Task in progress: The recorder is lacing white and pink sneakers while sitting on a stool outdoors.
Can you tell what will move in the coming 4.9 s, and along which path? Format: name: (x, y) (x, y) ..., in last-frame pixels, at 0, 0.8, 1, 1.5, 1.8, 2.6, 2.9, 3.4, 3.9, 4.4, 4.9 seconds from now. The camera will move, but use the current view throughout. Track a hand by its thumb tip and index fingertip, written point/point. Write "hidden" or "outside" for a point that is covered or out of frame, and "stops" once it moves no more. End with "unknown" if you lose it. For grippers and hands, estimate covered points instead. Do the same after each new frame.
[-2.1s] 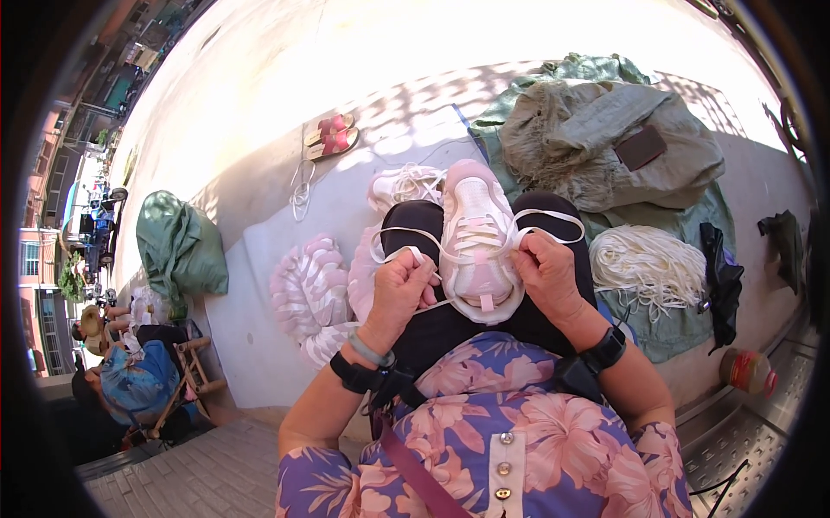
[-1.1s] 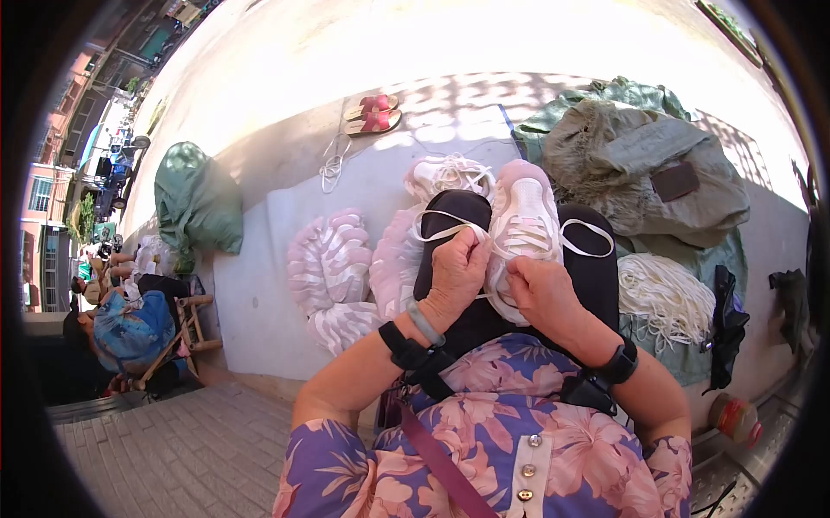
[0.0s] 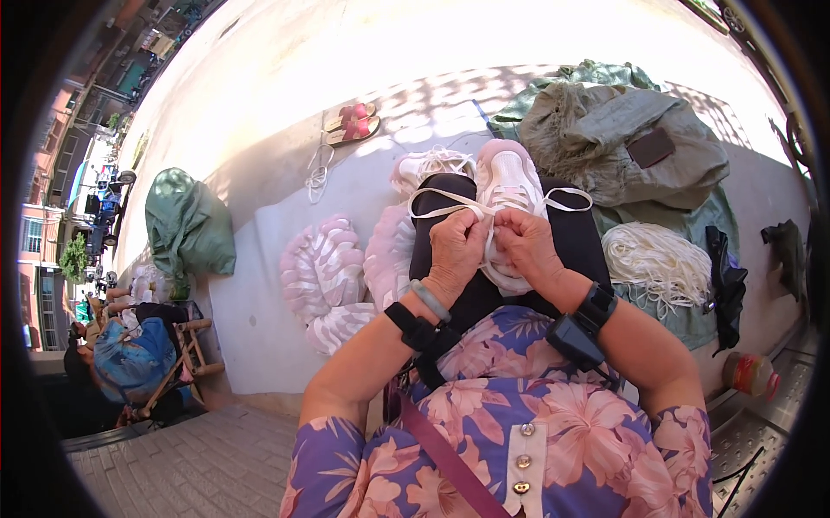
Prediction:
white shoelace: (499, 207) (505, 225) (506, 225) (536, 215) (534, 210) (532, 200) (509, 213) (495, 222) (495, 225) (502, 216) (506, 218)
left hand: (487, 218)/(474, 231) (432, 201)/(439, 208) (475, 222)/(479, 227) (516, 243)/(516, 229) (508, 240)/(511, 228) (519, 227)/(515, 223) (464, 240)/(465, 241) (343, 288)/(342, 287) (345, 284)/(343, 278) (452, 253)/(458, 221) (460, 255)/(467, 245)
right hand: (497, 231)/(490, 231) (603, 297)/(604, 301) (639, 315)/(641, 318) (554, 254)/(554, 226) (529, 248)/(528, 220) (536, 235)/(532, 214) (539, 238)/(533, 217) (537, 241)/(535, 216) (537, 242)/(538, 216) (538, 273)/(549, 250) (559, 257)/(560, 249)

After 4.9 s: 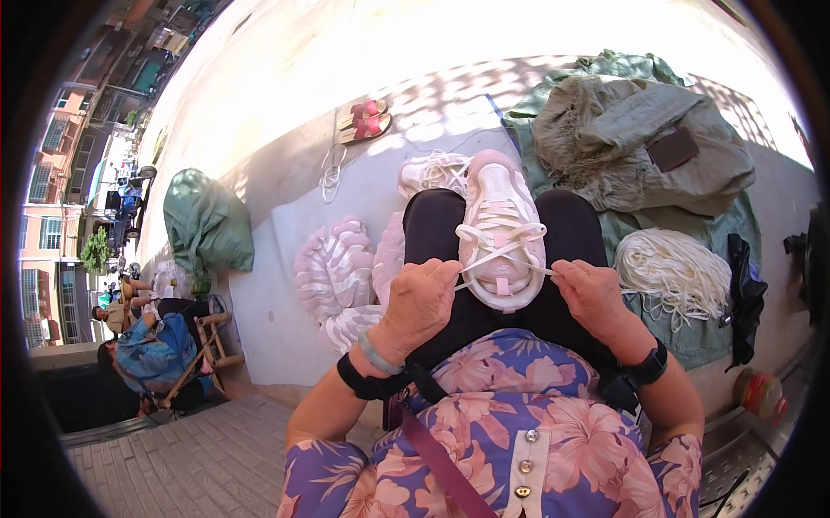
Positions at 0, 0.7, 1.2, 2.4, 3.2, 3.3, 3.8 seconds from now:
white and pink sneaker upper: (501, 231) (502, 229) (496, 214) (502, 230) stops
white shoelace: (501, 240) (503, 228) (500, 221) (500, 235) (501, 240) (503, 240) (506, 233)
left hand: (451, 278)/(458, 268) (508, 322)/(502, 316) (531, 311)/(529, 299) (395, 269)/(390, 269) (394, 287)/(389, 301) (424, 291)/(422, 309) (436, 214)/(443, 219)
right hand: (557, 281)/(558, 273) (557, 253)/(555, 237) (524, 252)/(526, 242) (628, 220)/(621, 198) (618, 290)/(616, 301) (600, 288)/(595, 301) (555, 229)/(551, 230)

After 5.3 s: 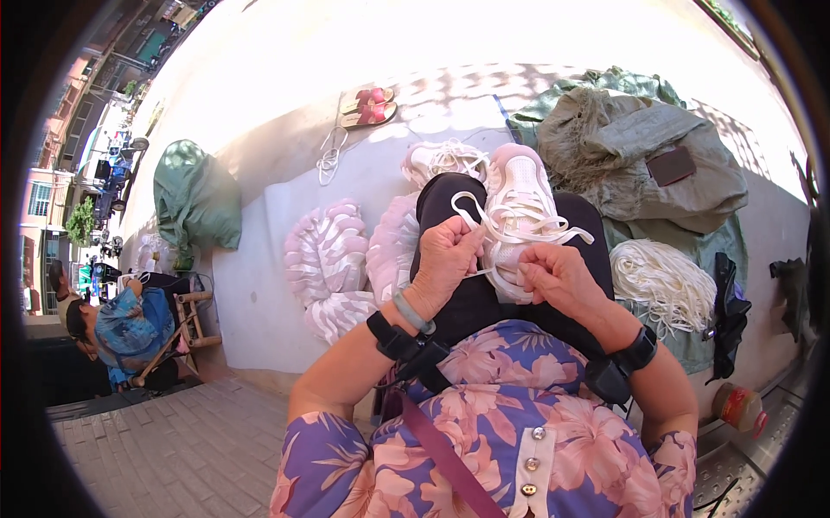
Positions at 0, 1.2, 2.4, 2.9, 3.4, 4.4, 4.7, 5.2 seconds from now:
white and pink sneaker upper: (523, 220) (519, 224) (510, 218) (514, 226) (517, 225) (537, 221) (541, 223) (533, 224)
left hand: (483, 229)/(482, 238) (472, 223)/(475, 229) (533, 252)/(536, 258) (445, 286)/(443, 294) (431, 267)/(436, 269) (389, 290)/(394, 281) (421, 297)/(423, 287) (384, 232)/(388, 245)
right hand: (526, 262)/(525, 269) (527, 275)/(529, 284) (541, 265)/(546, 250) (551, 267)/(560, 247) (580, 228)/(569, 235) (598, 226)/(589, 226) stops

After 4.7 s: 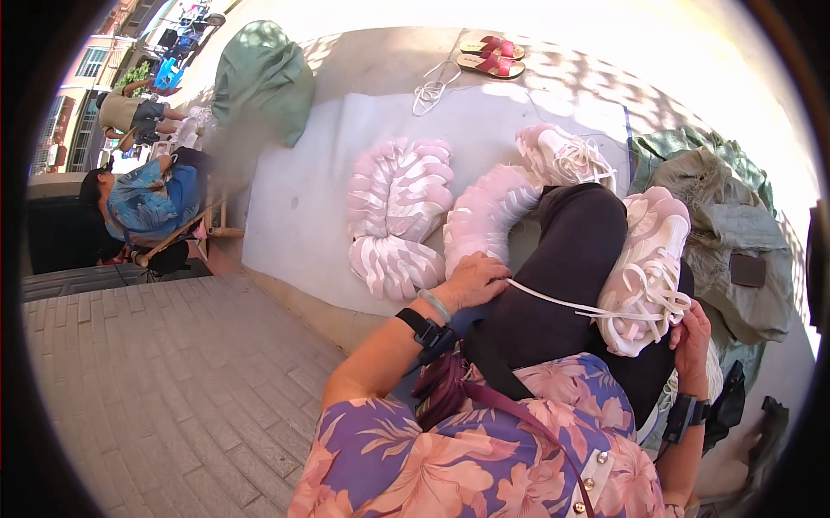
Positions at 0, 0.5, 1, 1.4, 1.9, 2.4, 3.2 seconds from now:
white and pink sneaker upper: (646, 272) (641, 270) (641, 268) (635, 279) (658, 259) (728, 326) (575, 83)
strung bundle of laced sneaker uppers: (495, 201) (515, 198) (508, 176) (499, 181) (537, 110) (573, 119) (670, 130)
left hand: (498, 284)/(504, 274) (504, 210)/(498, 223) (548, 168)/(528, 183) (552, 140)/(542, 154) (668, 27)/(655, 49) unknown
right hand: (687, 305)/(680, 301) (687, 305)/(679, 301) (694, 293)/(689, 289) (600, 216)/(590, 189) (701, 124)/(690, 133) (723, 241)/(708, 199) unknown

